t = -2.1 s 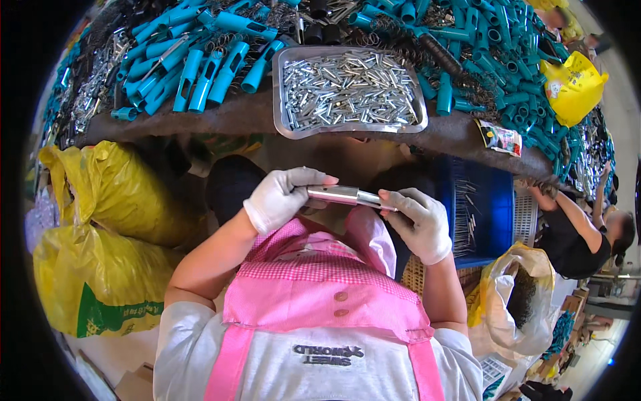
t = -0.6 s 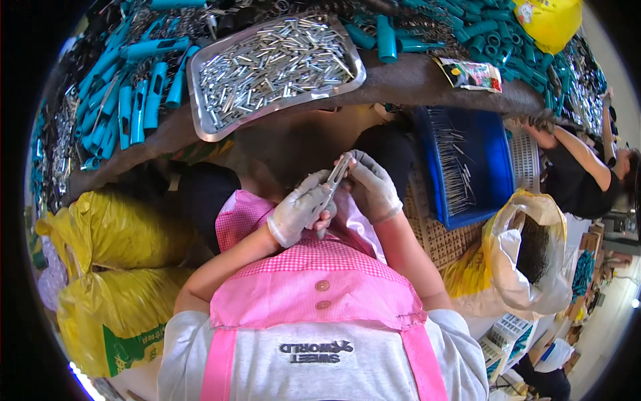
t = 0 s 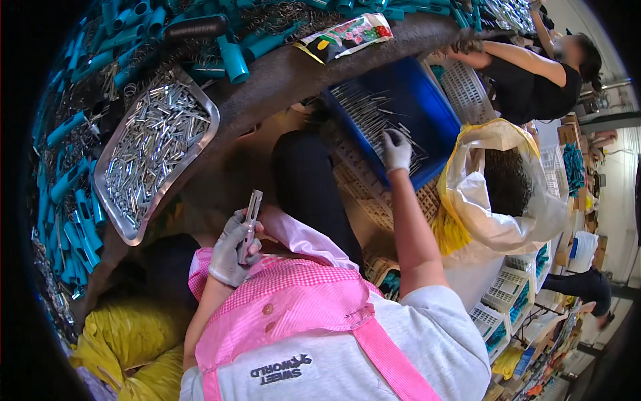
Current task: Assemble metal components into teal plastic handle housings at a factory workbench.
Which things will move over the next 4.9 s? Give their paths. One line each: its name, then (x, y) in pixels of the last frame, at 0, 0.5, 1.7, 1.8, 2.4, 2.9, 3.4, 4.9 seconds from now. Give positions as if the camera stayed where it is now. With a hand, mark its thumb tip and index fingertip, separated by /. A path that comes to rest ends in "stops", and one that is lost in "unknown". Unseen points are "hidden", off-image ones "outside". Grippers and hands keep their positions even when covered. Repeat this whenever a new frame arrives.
slotted silver metal tube: (249, 225) (255, 221) (208, 255) (208, 253) (234, 261) (238, 264) (244, 267) (196, 262)
thin metal rod: hidden hidden (252, 194) (250, 193) (258, 225) (253, 231) (254, 241) hidden
left hand: (243, 224)/(248, 211) (248, 220)/(253, 208) (201, 259)/(210, 241) (203, 257)/(211, 241) (230, 264)/(242, 241) (234, 267)/(246, 243) (239, 267)/(250, 247) (192, 268)/(194, 251)
right hand: (380, 134)/(380, 132) (375, 144)/(380, 141) (274, 181)/(265, 175) (273, 183)/(262, 178) (264, 235)/(253, 228) (261, 231)/(252, 226) (258, 235)/(253, 230) (164, 150)/(152, 136)

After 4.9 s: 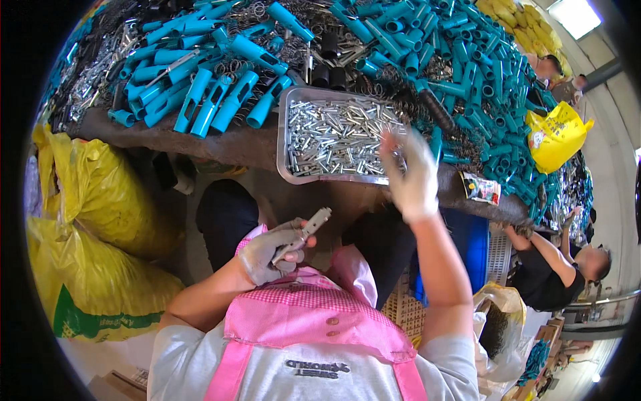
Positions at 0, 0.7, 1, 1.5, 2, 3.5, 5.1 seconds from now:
slotted silver metal tube: (302, 235) (293, 222) (308, 224) (302, 209) (320, 211) (297, 258) (323, 212)
teal plastic handle housing: hidden hidden hidden hidden (422, 165) (338, 245) (318, 215)
dark coil spring: hidden (367, 188) (352, 188) (328, 188) hidden hidden hidden
left hand: (298, 236)/(306, 225) (288, 221)/(299, 209) (303, 231)/(305, 220) (293, 215)/(298, 210) (313, 210)/(319, 207) (310, 234)/(319, 244) (304, 212)/(316, 220)
right hand: (379, 156)/(381, 139) (376, 181)/(363, 170) (348, 213)/(334, 206) (447, 93)/(445, 78) (448, 153)/(435, 147) (367, 217)/(356, 227) (398, 170)/(397, 165)

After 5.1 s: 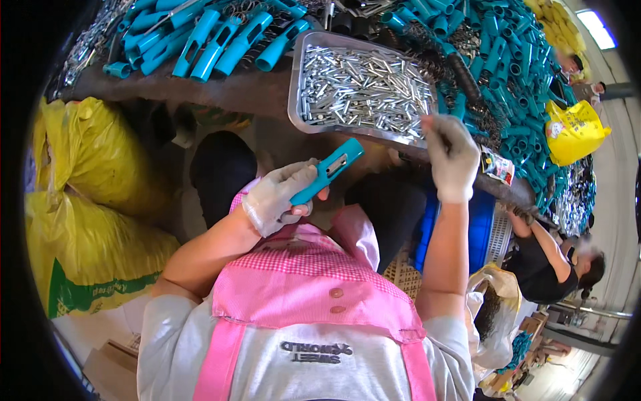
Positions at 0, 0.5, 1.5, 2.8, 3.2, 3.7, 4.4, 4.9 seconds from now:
slotted silver metal tube: (334, 168) (332, 176) (331, 192) hidden hidden hidden hidden hidden
teal plastic handle housing: (327, 171) (329, 173) (325, 195) hidden hidden hidden hidden hidden
slotted silver metal tube: hidden hidden hidden (335, 182) (331, 192) (329, 194) (319, 197) (324, 193)
small metal pin: hidden hidden hidden (375, 175) hidden hidden (358, 188) (338, 192)
left hand: (312, 167)/(325, 177) (318, 177)/(328, 172) (302, 192)/(322, 194) (329, 168)/(342, 166) (328, 179)/(344, 176) (324, 189)/(334, 180) (318, 198)/(329, 189) (319, 199)/(328, 189)
right hand: (420, 131)/(419, 125) (341, 196)/(336, 184) (343, 201)/(341, 196) (382, 175)/(377, 158) (364, 172)/(356, 164) (357, 181)/(349, 176) (359, 191)/(353, 171) (353, 202)/(346, 191)

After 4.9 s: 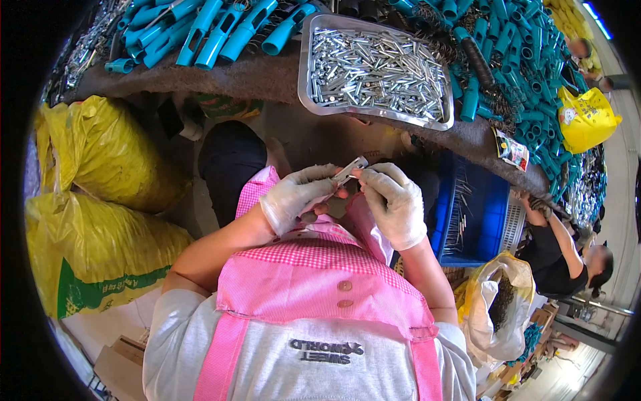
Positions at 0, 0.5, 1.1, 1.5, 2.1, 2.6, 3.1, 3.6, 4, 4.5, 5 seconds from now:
slotted silver metal tube: (339, 178) (342, 175) (317, 166) (306, 163) (323, 175) (293, 158) (254, 138) (295, 188) (287, 199) (293, 203) (283, 210)
teal plastic handle housing: (286, 29) (286, 29) (286, 29) (286, 29) (286, 29) (286, 29) outside (313, 182) (336, 186) (340, 185) (322, 200)
dark coil spring: hidden hidden hidden hidden (369, 160) (320, 130) (271, 100) hidden hidden hidden hidden
left hand: (333, 184)/(342, 174) (337, 183)/(347, 176) (310, 167)/(322, 156) (298, 171)/(310, 155) (310, 182)/(319, 171) (282, 166)/(287, 160) (242, 142)/(249, 142) (296, 192)/(310, 177) (303, 170)/(318, 185) (304, 174)/(317, 193) (302, 179)/(306, 198)
right hand: (368, 186)/(361, 175) (354, 184)/(355, 181) (389, 146)/(390, 140) (397, 106)/(405, 84) (388, 167)/(381, 152) (315, 98)/(309, 79) (292, 18)/outside (330, 187)/(307, 168) (361, 163)/(349, 168) (368, 149)/(352, 165) (351, 185)/(339, 183)

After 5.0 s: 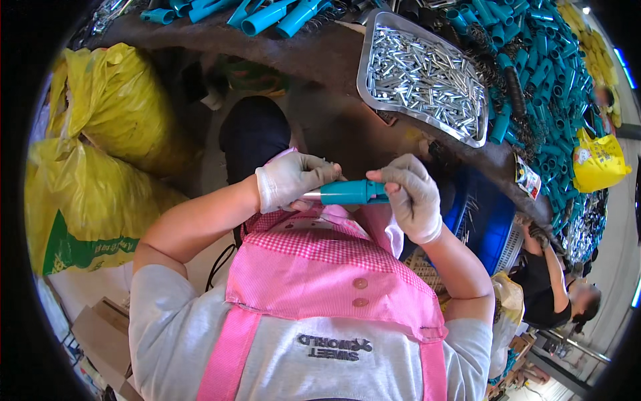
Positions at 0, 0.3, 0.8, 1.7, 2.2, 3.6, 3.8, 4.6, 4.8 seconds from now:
slotted silver metal tube: (311, 194) (307, 200) (356, 174) (362, 140) hidden (298, 106) (299, 108) (304, 107) (295, 114)
teal plastic handle housing: (356, 191) (349, 191) (343, 177) (357, 142) (367, 155) (316, 63) (317, 63) (320, 61) (311, 67)
shiny metal tube with rod: hidden hidden hidden hidden (398, 3) (398, 3) (398, 3) outside (321, 52)
left hand: (337, 167)/(335, 187) (344, 171)/(344, 192) (342, 168)/(348, 170) (339, 140)/(351, 151) (350, 167)/(361, 154) (297, 63)/(314, 69) (298, 63)/(317, 69) (302, 60)/(322, 69) (292, 64)/(314, 74)
right hand: (390, 182)/(378, 178) (383, 165)/(366, 167) (367, 153)/(358, 150) (370, 155)/(373, 146) (363, 171)/(363, 147) outside (417, 3)/(419, 1) outside (335, 71)/(324, 53)

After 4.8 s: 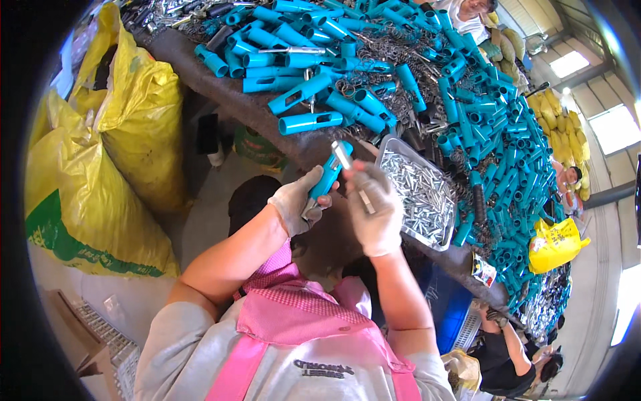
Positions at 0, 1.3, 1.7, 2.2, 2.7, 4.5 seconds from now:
slotted silver metal tube: (309, 209) (294, 211) (297, 218) (318, 251) hidden (300, 259)
teal plastic handle housing: (330, 172) (316, 175) (318, 170) (344, 195) (337, 207) (326, 212)
shiny metal tube with rod: (352, 175) (327, 174) (327, 168) (446, 188) stops
left hand: (316, 166)/(330, 178) (303, 171)/(317, 179) (314, 193)/(318, 174) (327, 219)/(345, 200) (331, 221)/(333, 212) (317, 216)/(327, 204)
right hand: (354, 188)/(351, 174) (335, 193)/(339, 162) (327, 185)/(341, 154) (377, 195)/(388, 167) (350, 205)/(357, 181) (329, 221)/(336, 217)

